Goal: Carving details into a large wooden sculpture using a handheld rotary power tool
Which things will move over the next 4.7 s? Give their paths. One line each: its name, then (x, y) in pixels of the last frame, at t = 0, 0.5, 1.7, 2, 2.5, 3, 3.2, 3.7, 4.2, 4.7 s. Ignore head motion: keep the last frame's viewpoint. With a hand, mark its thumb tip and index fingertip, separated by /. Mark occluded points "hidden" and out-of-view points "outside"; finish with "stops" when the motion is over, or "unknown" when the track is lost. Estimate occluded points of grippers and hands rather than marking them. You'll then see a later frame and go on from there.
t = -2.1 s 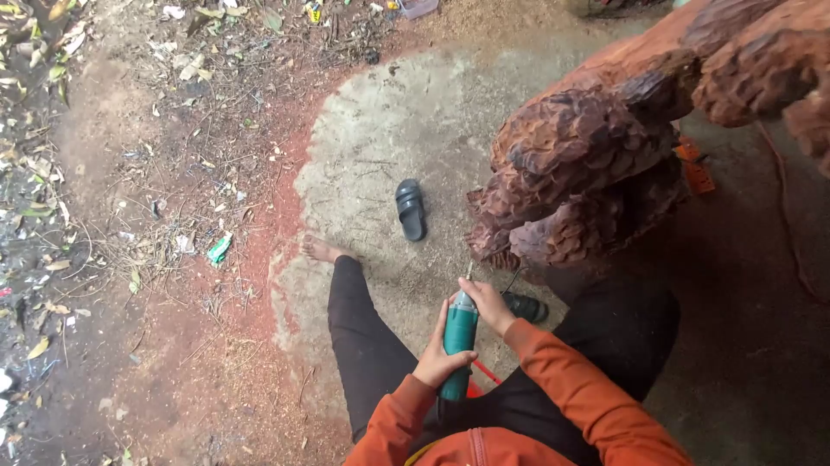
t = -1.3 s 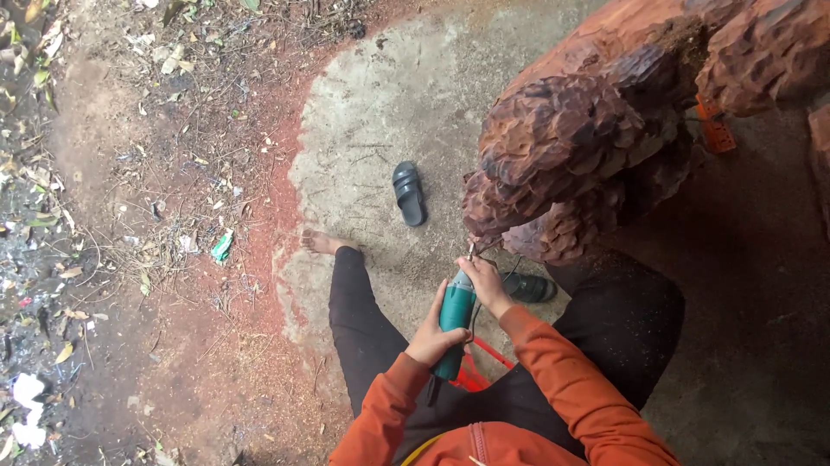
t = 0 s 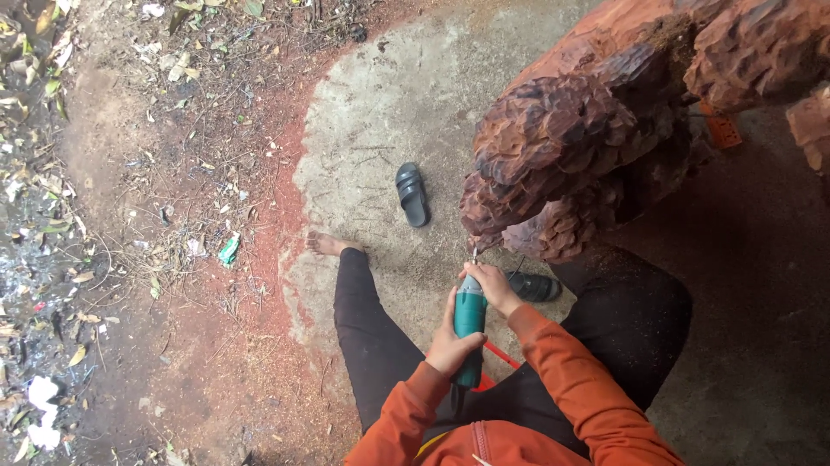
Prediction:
teal rotary carving tool: (469, 324) (478, 325) (489, 328) (492, 330) (499, 329) (498, 326) (499, 325) (498, 325) (481, 330) (448, 318)
left hand: (490, 335)/(458, 287) (500, 335)/(461, 290) (506, 339)/(467, 294) (508, 340)/(469, 296) (516, 341)/(477, 290) (524, 334)/(478, 286) (525, 334)/(478, 287) (525, 335)/(479, 286) (512, 344)/(471, 293) (472, 336)/(455, 280)
right hand: (463, 263)/(459, 276) (466, 264)/(462, 280) (475, 268)/(470, 284) (476, 270)/(473, 287) (491, 266)/(484, 285) (483, 260)/(478, 280) (482, 261)/(477, 280) (485, 260)/(479, 280) (475, 267)/(469, 286) (470, 262)/(461, 278)

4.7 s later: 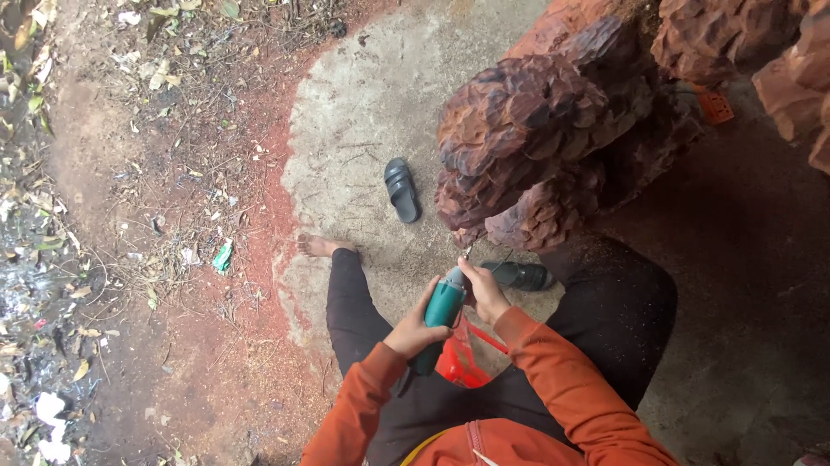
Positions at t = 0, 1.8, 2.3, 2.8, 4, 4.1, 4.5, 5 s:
teal rotary carving tool: (440, 315) (441, 351) (438, 351) (438, 348) (465, 314) (466, 313) stops
right hand: (459, 257)/(452, 273) (426, 282)/(424, 297) (421, 285)/(418, 300) (428, 281)/(424, 303) (452, 256)/(466, 255) stops

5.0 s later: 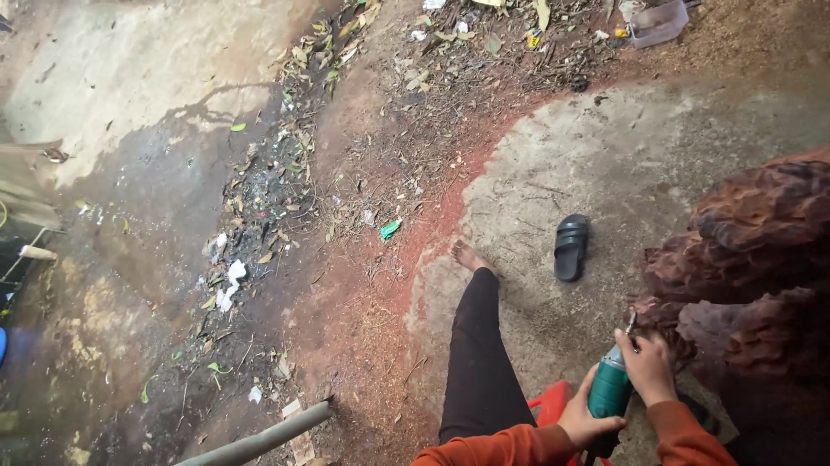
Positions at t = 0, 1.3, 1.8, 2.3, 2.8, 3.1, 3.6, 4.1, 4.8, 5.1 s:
teal rotary carving tool: (608, 393) (596, 394) (596, 391) (588, 384) (595, 384) (593, 388) (590, 389) (594, 386) (594, 380) (587, 376)
left hand: (626, 419)/(598, 363) (614, 416)/(584, 361) (614, 412)/(586, 358) (605, 405)/(583, 351) (609, 405)/(584, 355) (608, 411)/(586, 356) (605, 414)/(584, 357) (610, 410)/(586, 356) (609, 405)/(587, 352) (601, 401)/(583, 348)
right hand: (618, 329)/(629, 341) (605, 329)/(613, 344) (608, 326)/(618, 340) (609, 321)/(619, 351) (605, 319)/(612, 348) (609, 324)/(617, 351) (611, 328)/(615, 352) (611, 323)/(620, 353) stops

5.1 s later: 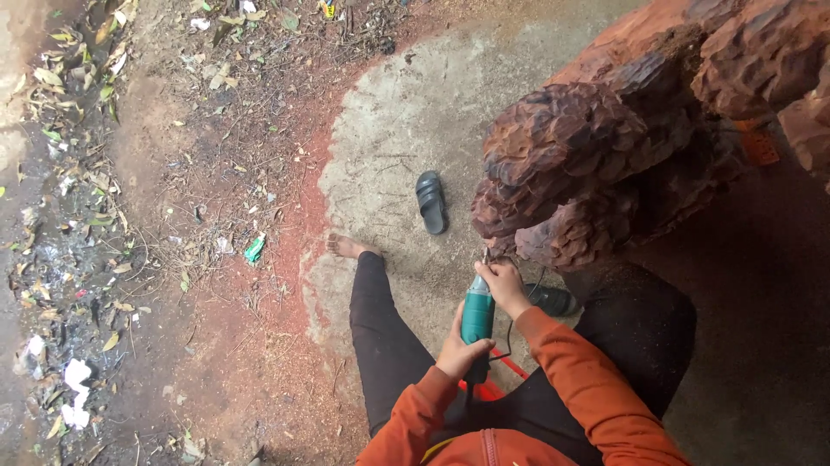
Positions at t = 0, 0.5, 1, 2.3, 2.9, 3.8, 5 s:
teal rotary carving tool: (476, 321) (460, 315) (456, 311) (479, 326) (481, 324) (480, 325) (510, 333)
left hand: (492, 339)/(465, 298) (476, 342)/(451, 292) (469, 339)/(450, 285) (494, 345)/(467, 300) (498, 341)/(469, 299) (498, 339)/(467, 299) (536, 348)/(514, 321)
right hand: (476, 262)/(492, 286) (469, 265)/(477, 286) (471, 260)/(476, 281) (481, 272)/(486, 283) stops

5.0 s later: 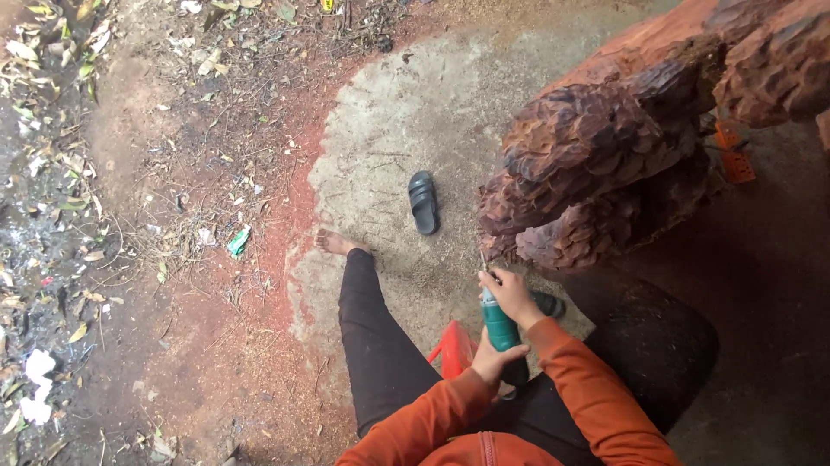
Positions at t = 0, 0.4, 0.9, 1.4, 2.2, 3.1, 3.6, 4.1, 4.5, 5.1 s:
teal rotary carving tool: (502, 331) (516, 332) (517, 334) (512, 332) (505, 327) (464, 321) (467, 321) (473, 324) (479, 325) (485, 327)
left hand: (527, 347)/(505, 320) (536, 333)/(530, 320) (537, 330)/(529, 318) (531, 330)/(529, 319) (523, 327)/(517, 320) (490, 333)/(456, 290) (491, 332)/(456, 289) (502, 335)/(462, 293) stops
right hand: (480, 273)/(483, 287) (482, 275)/(505, 290) (484, 275)/(503, 290) (475, 278)/(495, 294) (474, 271)/(495, 287) (457, 264)/(466, 277) (459, 264)/(470, 285) (463, 267)/(469, 285) (466, 270)/(472, 287) (471, 269)/(487, 291)

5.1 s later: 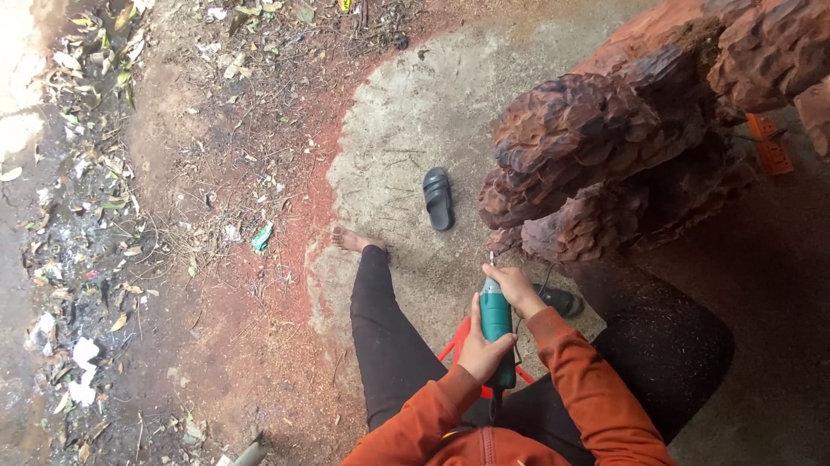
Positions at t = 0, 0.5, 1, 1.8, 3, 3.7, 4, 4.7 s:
teal rotary carving tool: (495, 324) (499, 325) (501, 323) (499, 323) (544, 323) (540, 321) (538, 321) (532, 326)
left hand: (513, 335)/(474, 294) (516, 336)/(475, 295) (519, 335)/(478, 293) (515, 340)/(480, 293) (575, 330)/(565, 319) (569, 325)/(559, 316) (568, 327)/(557, 317) (559, 335)/(547, 310)
right hand: (483, 265)/(498, 287) (484, 265)/(500, 287) (486, 265)/(504, 286) (491, 266)/(504, 285) (506, 274)/(524, 278) (504, 269)/(521, 265) (501, 270)/(519, 267) (499, 271)/(516, 273)

